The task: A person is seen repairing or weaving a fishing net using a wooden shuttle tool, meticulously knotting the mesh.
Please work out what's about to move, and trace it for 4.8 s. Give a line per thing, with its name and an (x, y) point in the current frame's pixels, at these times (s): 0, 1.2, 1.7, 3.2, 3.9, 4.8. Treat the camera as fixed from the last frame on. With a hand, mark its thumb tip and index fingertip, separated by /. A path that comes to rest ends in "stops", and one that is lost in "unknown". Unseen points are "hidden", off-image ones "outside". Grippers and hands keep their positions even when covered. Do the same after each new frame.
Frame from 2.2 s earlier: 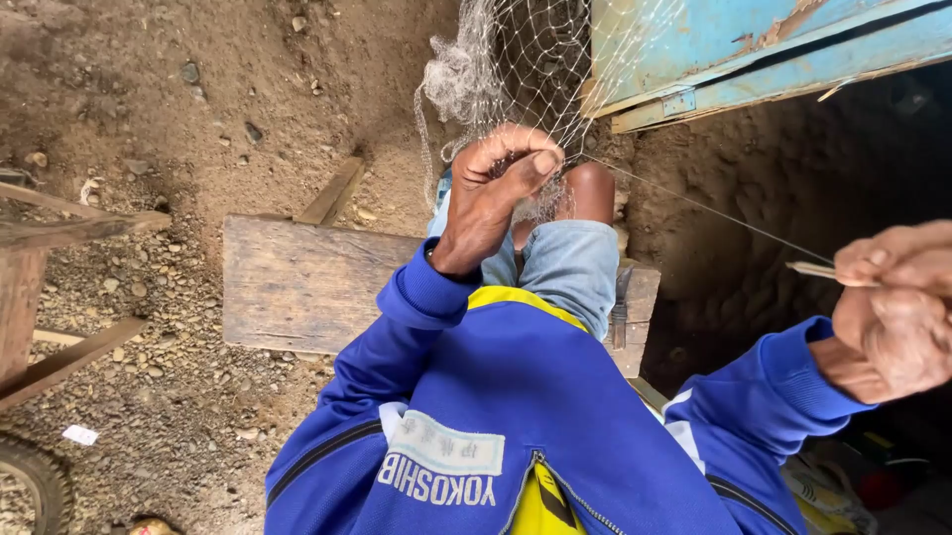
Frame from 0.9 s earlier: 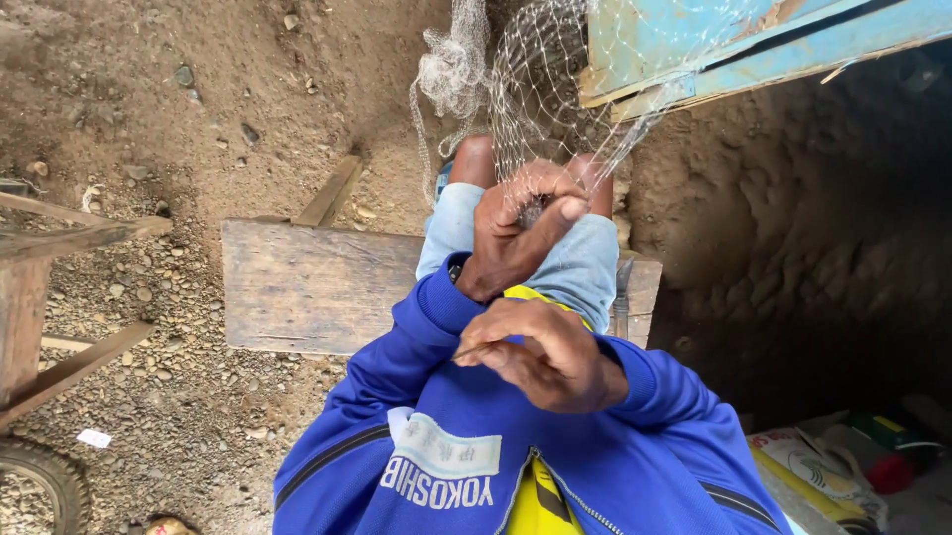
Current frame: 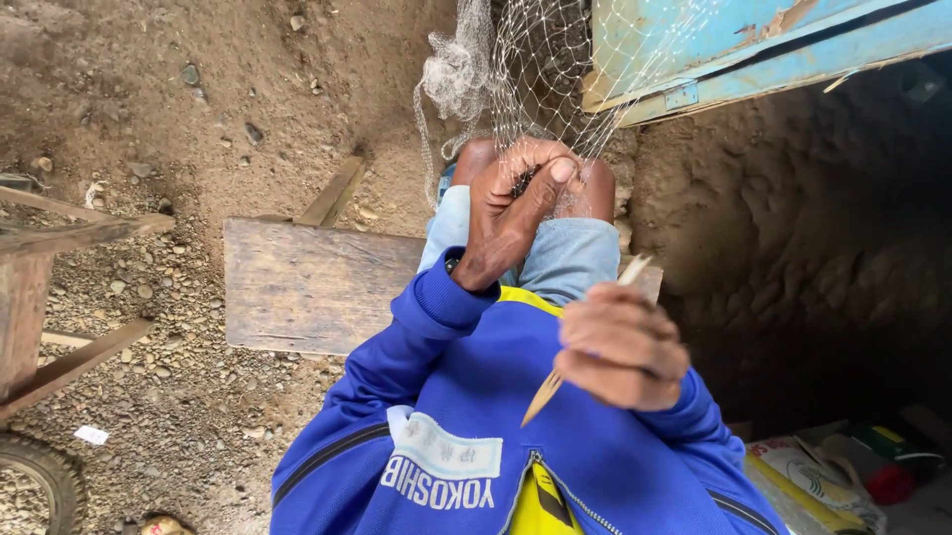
white fishing net: (538, 80) (542, 94) (534, 84) (527, 75) (502, 56) (515, 55)
wooden netting shuttle: (586, 340) (593, 190) (604, 343) hidden (690, 165) (730, 26)
left hand: (571, 164)/(583, 168) (564, 183)/(572, 178) (565, 170)/(575, 165) (576, 173)/(578, 166) (503, 144)/(520, 133) (516, 148)/(527, 145)
right hand: (563, 364)/(555, 368) (604, 198)/(617, 174) (590, 379)/(598, 382) unknown

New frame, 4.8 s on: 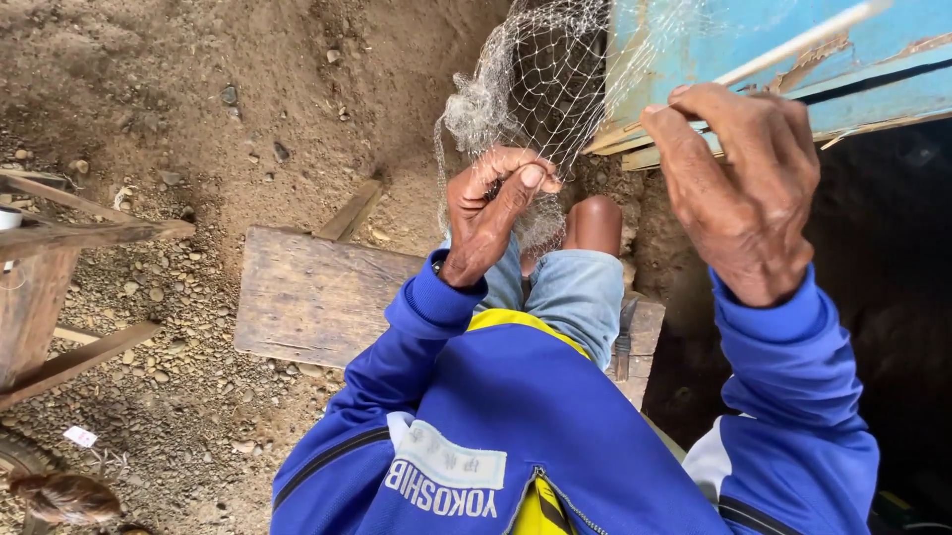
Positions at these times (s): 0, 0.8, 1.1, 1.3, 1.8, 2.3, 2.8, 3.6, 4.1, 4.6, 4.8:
white fishing net: (541, 92) (546, 99) (557, 111) (567, 121) (573, 136) (575, 136) (568, 128) (553, 112) stops
wooden netting shuttle: (729, 79) (815, 316) (800, 351) hidden hidden hidden (490, 408) (595, 267) (660, 180) (672, 121) (668, 121)
left hand: (536, 172)/(546, 171) (535, 176)/(546, 174) (558, 185)/(571, 188) (559, 191)/(568, 195) (584, 222)/(592, 208) (601, 232)/(604, 220) (589, 232)/(586, 229) (580, 205)/(580, 204) stops
right hand: (665, 98)/(651, 115) (708, 380)/(729, 377) (808, 368)/(820, 348) (631, 347)/(627, 342) (627, 354)/(621, 349) (567, 380)/(562, 369) (485, 412)/(479, 406) (634, 187)/(628, 182) (632, 185)/(629, 185) (645, 146)/(635, 152) (641, 148)/(629, 156)

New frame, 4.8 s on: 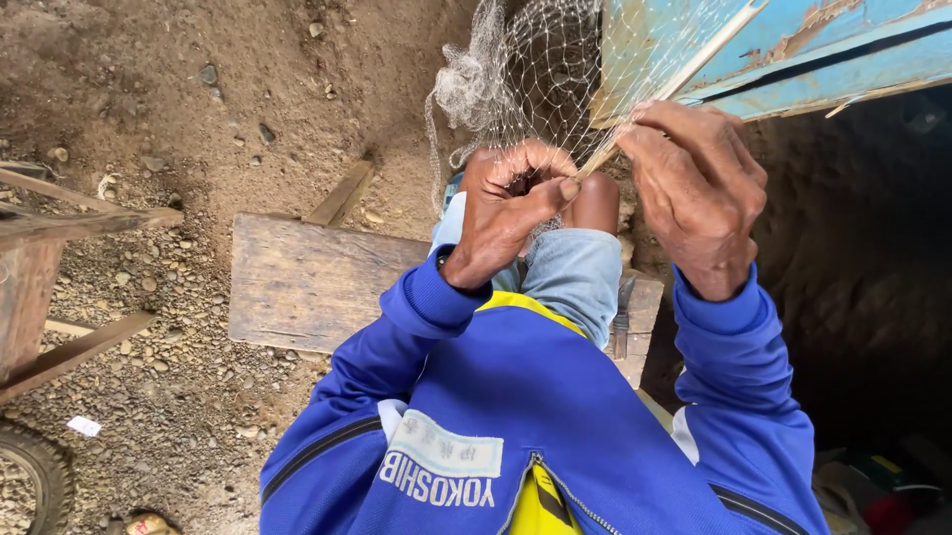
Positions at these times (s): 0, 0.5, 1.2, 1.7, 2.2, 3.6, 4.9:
white fishing net: (544, 86) (545, 81) (555, 76) (555, 92) (573, 115) (567, 111) (576, 116)
wooden netting shuttle: (666, 92) (590, 149) (650, 357) (576, 312) (562, 302) (647, 319) hidden
left hand: (577, 181)/(573, 183) (582, 174)/(580, 172) (589, 166)/(587, 167) (581, 183)/(586, 176) (590, 205)/(592, 195) (580, 189)/(585, 183) (593, 229)/(599, 217)
right hand: (638, 122)/(625, 131) (588, 173)/(586, 152) (662, 382)/(649, 366) (584, 296)/(565, 286) (568, 283)/(549, 275) (658, 290)/(642, 280) (560, 334)/(535, 310)

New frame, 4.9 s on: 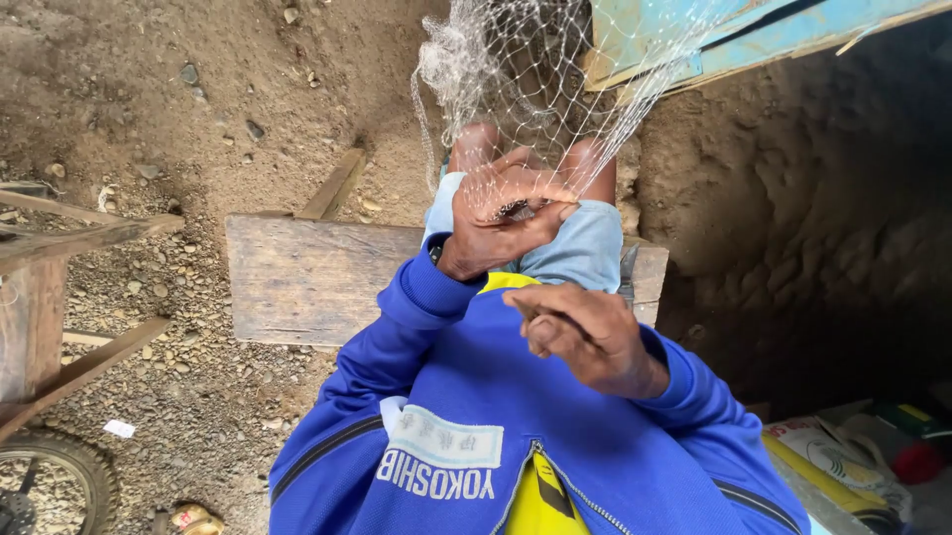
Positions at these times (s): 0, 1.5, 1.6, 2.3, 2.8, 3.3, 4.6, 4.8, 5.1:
white fishing net: (538, 86) (499, 63) (495, 64) (500, 59) (511, 58) (521, 68) (537, 78) (534, 77) (529, 86)
wooden netting shuttle: hidden (597, 115) (593, 110) (534, 264) (561, 341) (570, 304) (582, 210) (576, 192) (574, 183)
left hand: (569, 207)/(572, 194) (548, 165)/(544, 162) (547, 167)/(541, 163) (553, 147)/(554, 148) (563, 147)/(562, 152) (559, 167)/(568, 157) (561, 153)/(581, 140) (564, 169)/(578, 154) (574, 192)/(580, 172)
right hand: (536, 322)/(511, 298) (574, 129)/(568, 126) (572, 130)/(568, 127) (542, 285)/(540, 301) (593, 315)/(574, 302) (586, 270)/(565, 265) (579, 187)/(587, 170) stops

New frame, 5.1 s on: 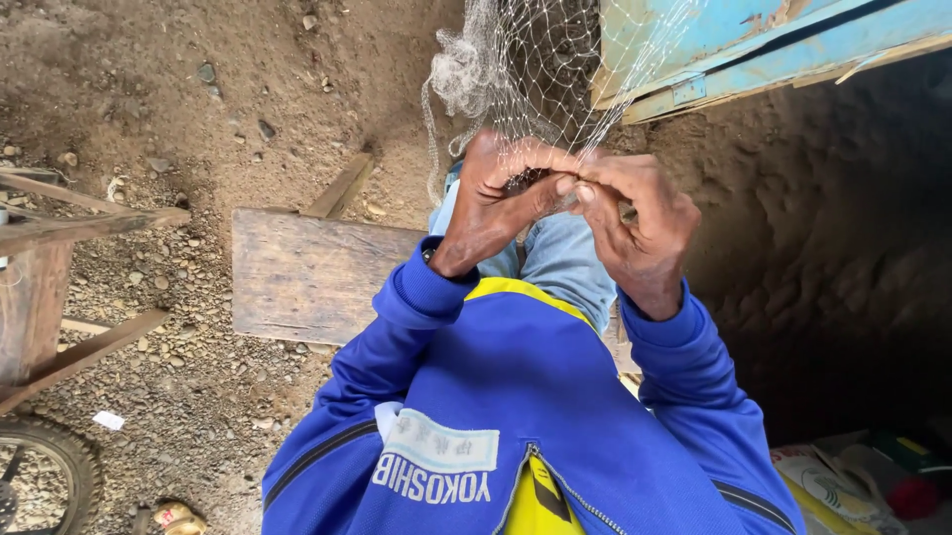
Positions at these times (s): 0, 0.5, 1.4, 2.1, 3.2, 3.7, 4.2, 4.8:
white fishing net: (541, 80) (531, 91) (548, 89) (529, 81) (520, 81) (530, 85) (513, 87) (509, 62)
wooden netting shuttle: (580, 178) (809, 109) (556, 310) hidden hidden hidden (772, 79) (605, 188)
left hand: (580, 185)/(587, 166) (556, 178)/(563, 171) (584, 188)/(578, 162) (549, 168)/(567, 166) (548, 168)/(558, 169) (560, 180)/(558, 169) (547, 165)/(552, 167) (521, 130)/(533, 130)
right hand: (586, 177)/(593, 163) outside/(933, 48) (558, 292)/(550, 272) (586, 189)/(585, 181) unknown

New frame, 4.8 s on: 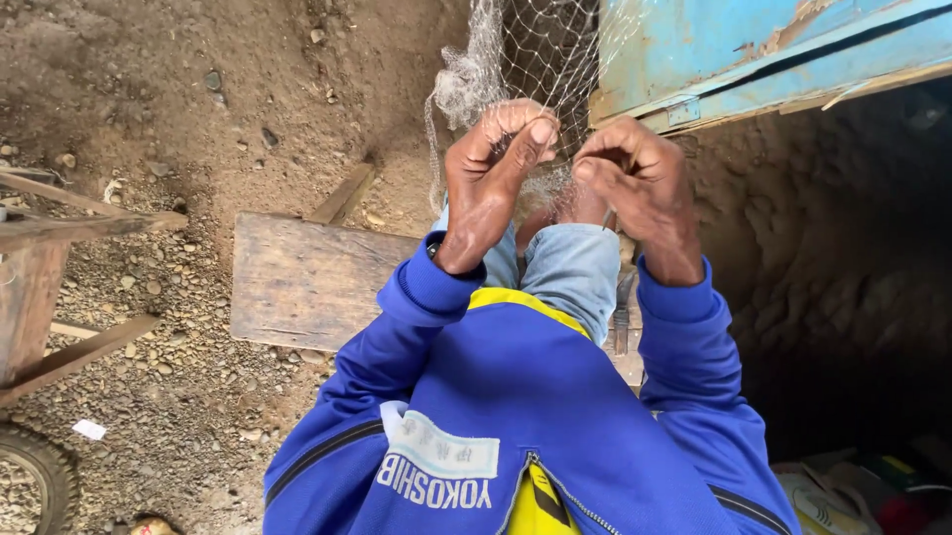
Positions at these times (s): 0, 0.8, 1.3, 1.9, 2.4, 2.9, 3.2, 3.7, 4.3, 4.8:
white fishing net: (533, 68) (530, 74) (527, 76) (539, 89) (534, 87) (528, 86) (522, 79) (524, 73) (544, 80) (549, 69)
wooden netting shuttle: (616, 193) (599, 201) (630, 196) (673, 189) (657, 169) (650, 166) (687, 180) hidden hidden hidden
left hand: (542, 132)/(552, 133) (528, 113)/(541, 118) (523, 123)/(534, 133) (567, 166)/(570, 167) (559, 161)/(558, 178) (550, 156)/(550, 182) (543, 146)/(544, 150) (538, 144)/(542, 148) (582, 176)/(573, 175) (569, 150)/(576, 161)
right hand: (577, 163)/(583, 161) (557, 178)/(570, 184) (622, 161)/(607, 144) (646, 151)/(622, 145) (635, 127)/(620, 125) (629, 125)/(620, 123) (657, 146)/(635, 141) (722, 204)/(720, 197) (646, 379)/(634, 350) (558, 278)/(545, 267)

